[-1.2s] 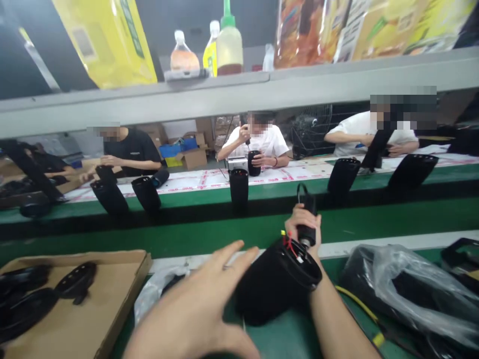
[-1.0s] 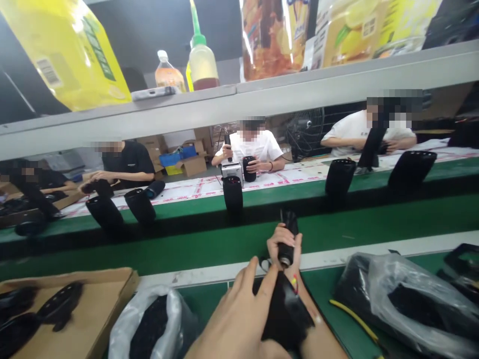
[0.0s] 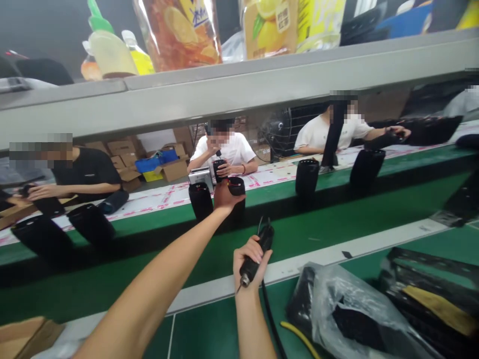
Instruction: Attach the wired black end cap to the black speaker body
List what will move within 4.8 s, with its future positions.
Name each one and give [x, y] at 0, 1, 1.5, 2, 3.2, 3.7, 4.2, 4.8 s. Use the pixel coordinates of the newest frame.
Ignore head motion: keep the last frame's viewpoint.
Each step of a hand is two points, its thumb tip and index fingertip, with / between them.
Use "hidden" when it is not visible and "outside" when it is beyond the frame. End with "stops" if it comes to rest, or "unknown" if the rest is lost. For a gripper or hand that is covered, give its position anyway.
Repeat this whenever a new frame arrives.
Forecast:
black speaker body with wires: [237, 197] [222, 207] stops
black speaker body with wires: [201, 201] [208, 205] [185, 340] [193, 340] outside outside stops
left hand: [239, 184]/[234, 180] [215, 191]/[213, 185] outside/[180, 354] outside outside unknown
right hand: [272, 247]/[265, 241] [268, 241]/[261, 240] [264, 248]/[254, 244] [269, 254]/[253, 274] [262, 238]/[250, 239] [261, 241]/[251, 240] [263, 246]/[253, 242] [262, 239]/[250, 245]

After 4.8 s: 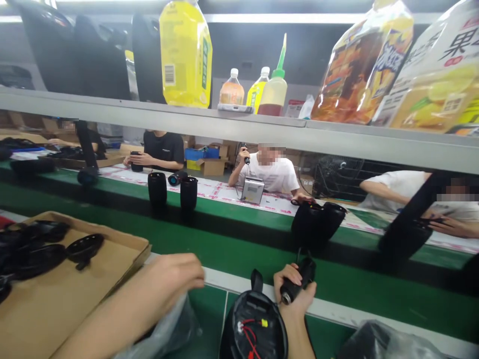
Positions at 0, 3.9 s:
black electric screwdriver: [298, 280] [325, 246]
black speaker body with wires: [254, 329] [264, 353]
left hand: [198, 278]/[198, 292] outside/[264, 326]
right hand: [315, 271]/[303, 270] [353, 256]/[289, 259]

